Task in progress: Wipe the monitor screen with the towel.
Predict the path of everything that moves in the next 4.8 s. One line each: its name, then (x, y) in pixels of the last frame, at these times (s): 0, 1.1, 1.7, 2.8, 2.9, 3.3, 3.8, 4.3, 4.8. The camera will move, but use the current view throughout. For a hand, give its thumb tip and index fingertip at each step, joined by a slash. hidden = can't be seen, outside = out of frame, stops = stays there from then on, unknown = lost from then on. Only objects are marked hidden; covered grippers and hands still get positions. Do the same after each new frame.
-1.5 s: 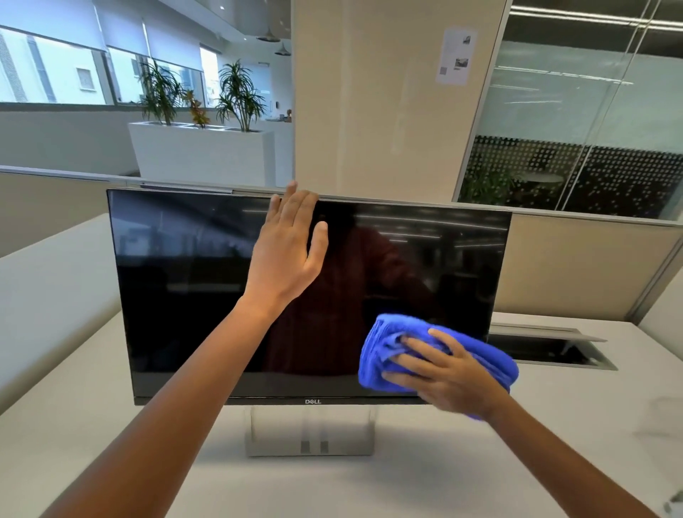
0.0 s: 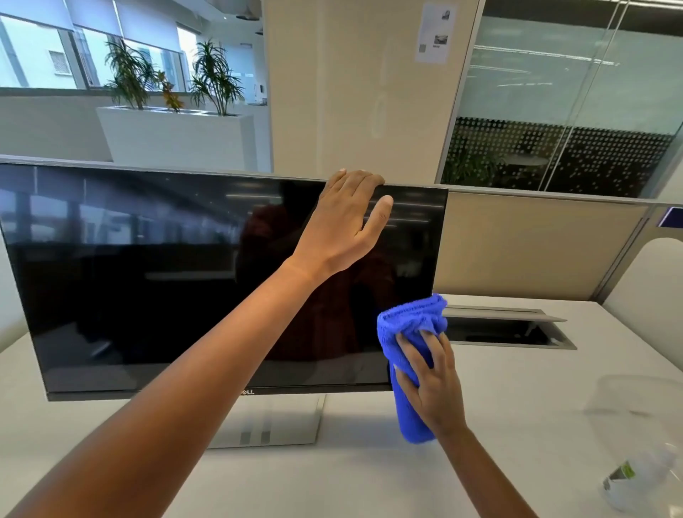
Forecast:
blue microfiber towel: (414, 363) (359, 374) (271, 302) (128, 247) (158, 250) (119, 250) (162, 254) (199, 256) (321, 254)
left hand: (385, 196)/(381, 181) (371, 187)/(375, 175) (84, 190)/(92, 148) outside/(19, 152) outside/(17, 151) outside/(16, 156) outside/(11, 159) (119, 176)/(151, 161) (164, 167)/(201, 170)
right hand: (401, 356)/(400, 330) (344, 368)/(323, 350) (261, 293)/(261, 248) (95, 231)/(107, 187) (130, 230)/(144, 189) (75, 230)/(97, 188) (133, 246)/(133, 198) (148, 235)/(156, 187) (296, 230)/(311, 188)

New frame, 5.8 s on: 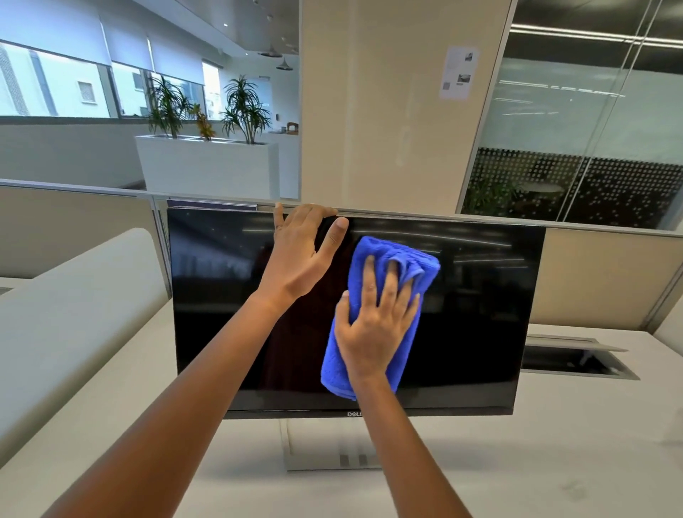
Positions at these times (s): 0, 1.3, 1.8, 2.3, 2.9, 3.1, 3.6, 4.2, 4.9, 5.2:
blue microfiber towel: (379, 315) (468, 338) (481, 383) (356, 406) (202, 449) (175, 471) (338, 439) (185, 477) (244, 294) (228, 393)
left hand: (340, 217)/(339, 214) (341, 227)/(337, 211) (210, 280)/(186, 245) (153, 359)/(181, 338) (149, 370)/(191, 360) (143, 370)/(193, 362) (142, 385)/(195, 371) (139, 391)/(187, 380) (121, 382)/(188, 372) (127, 387)/(187, 378)
right hand: (348, 291)/(369, 259) (441, 323)/(456, 290) (483, 358)/(517, 349) (347, 381)/(381, 371) (179, 441)/(219, 389) (169, 455)/(191, 395) (323, 429)/(352, 388) (153, 470)/(185, 404) (201, 291)/(207, 247) (198, 437)/(176, 386)

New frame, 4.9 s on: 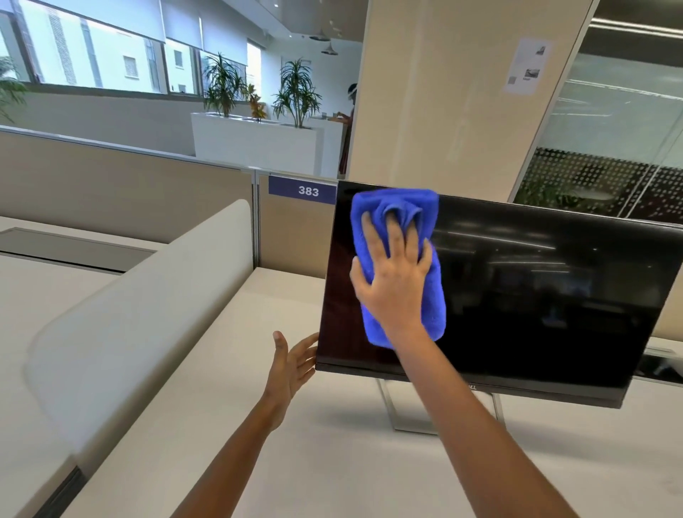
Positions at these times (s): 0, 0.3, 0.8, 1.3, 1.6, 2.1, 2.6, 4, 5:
blue microfiber towel: (398, 265) (358, 354) (367, 428) (404, 458) (470, 486) (522, 482) (517, 477) (461, 511) (484, 478)
left hand: (276, 331)/(321, 331) (280, 337)/(316, 336) (311, 386)/(324, 396) (369, 382)/(384, 382) (422, 388)/(446, 396) (514, 430)/(470, 371) (508, 382)/(504, 406) (407, 492)/(402, 513) (455, 414)/(443, 378)
right hand: (358, 259)/(368, 219) (331, 388)/(315, 341) (341, 431)/(313, 394) (460, 418)/(451, 410) (481, 407)/(475, 409) (548, 392)/(533, 420) (541, 470)/(523, 439) (492, 474)/(476, 456) (499, 419)/(465, 428)

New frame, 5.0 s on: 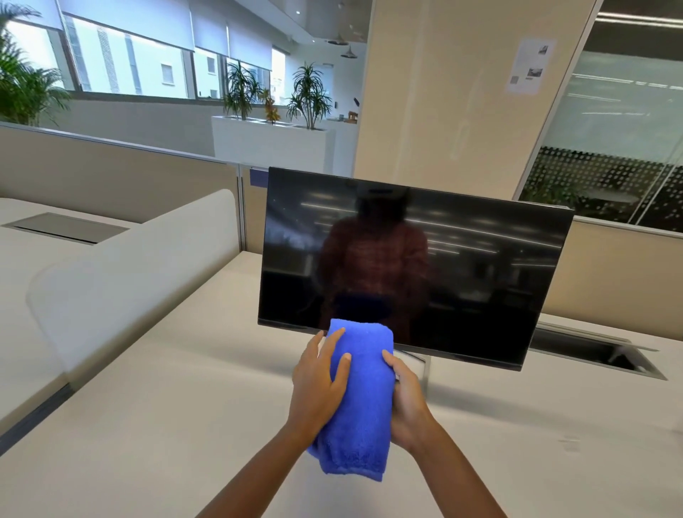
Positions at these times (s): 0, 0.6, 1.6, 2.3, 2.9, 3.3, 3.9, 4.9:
blue microfiber towel: (357, 398) (353, 358) (424, 241) (297, 242) (391, 287) (320, 298) (333, 334) (382, 240)
left hand: (344, 351)/(342, 325) (346, 317)/(340, 301) (256, 199)/(271, 194) (242, 221)/(272, 213) (247, 247)/(267, 235) (245, 271)/(266, 258) (255, 308)/(256, 291) (321, 219)/(305, 193)
right hand: (376, 355)/(349, 361) (377, 319)/(331, 317) (403, 215)/(445, 205) (271, 240)/(278, 210) (380, 266)/(411, 258) (304, 273)/(331, 268) (319, 338)/(313, 316) (356, 221)/(376, 198)

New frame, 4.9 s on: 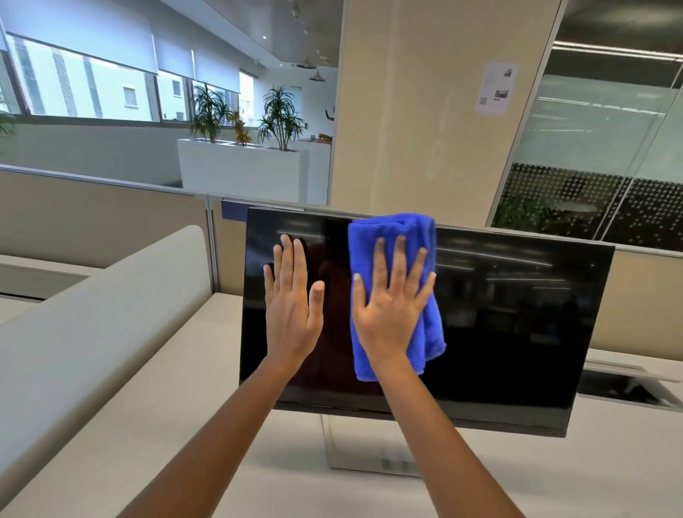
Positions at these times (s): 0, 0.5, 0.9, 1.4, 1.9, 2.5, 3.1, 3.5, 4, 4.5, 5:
blue microfiber towel: (395, 294) (421, 288) (551, 290) (556, 352) (397, 354) (308, 388) (472, 426) (572, 465) outside outside outside
left hand: (321, 278)/(295, 241) (377, 261)/(350, 219) (454, 263)/(423, 217) (385, 279)/(355, 235) (283, 354)/(254, 321) (263, 421)/(230, 388) (362, 438)/(325, 402) (413, 452)/(369, 412) (525, 492)/(507, 444) (531, 488)/(535, 498) (530, 477)/(536, 486)
right hand: (360, 271)/(383, 241) (384, 272)/(400, 237) (524, 265)/(555, 238) (546, 328)/(581, 318) (362, 337)/(387, 308) (293, 423)/(271, 381) (469, 465)/(425, 423) (560, 515)/(522, 439) outside/(575, 470) outside (580, 504)/(557, 494)

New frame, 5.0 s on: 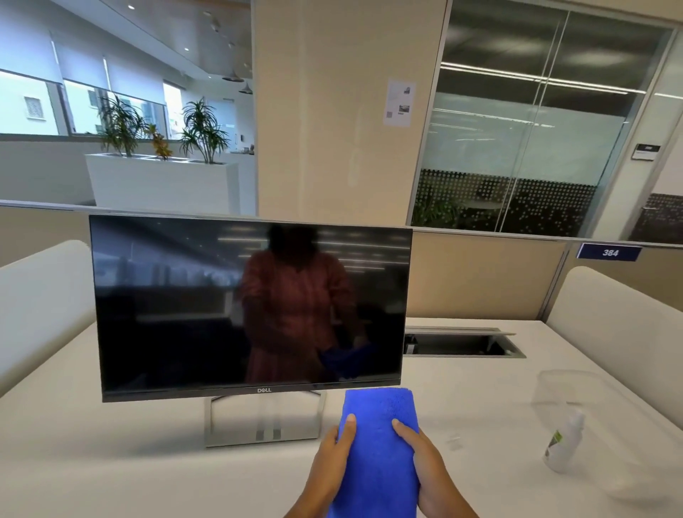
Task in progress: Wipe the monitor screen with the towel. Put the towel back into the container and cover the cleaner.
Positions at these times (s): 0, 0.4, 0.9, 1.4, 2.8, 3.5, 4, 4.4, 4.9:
blue microfiber towel: (378, 456) (383, 463) (487, 455) (623, 455) (625, 416) (613, 422) (606, 424) (620, 423) (620, 423)
left hand: (354, 413)/(364, 422) (366, 422)/(367, 418) (435, 411)/(449, 422) (543, 400)/(565, 415) (653, 469)/(590, 417) (681, 463)/(592, 416) (652, 463)/(594, 415) (668, 471)/(601, 421) (649, 502)/(642, 467)
right hand: (385, 426)/(376, 424) (389, 439)/(385, 435) (490, 439)/(480, 425) (603, 425)/(586, 415) (612, 407)/(599, 404) (592, 421)/(585, 385) (580, 443)/(579, 410) (602, 431)/(593, 416) (595, 420)/(580, 395)

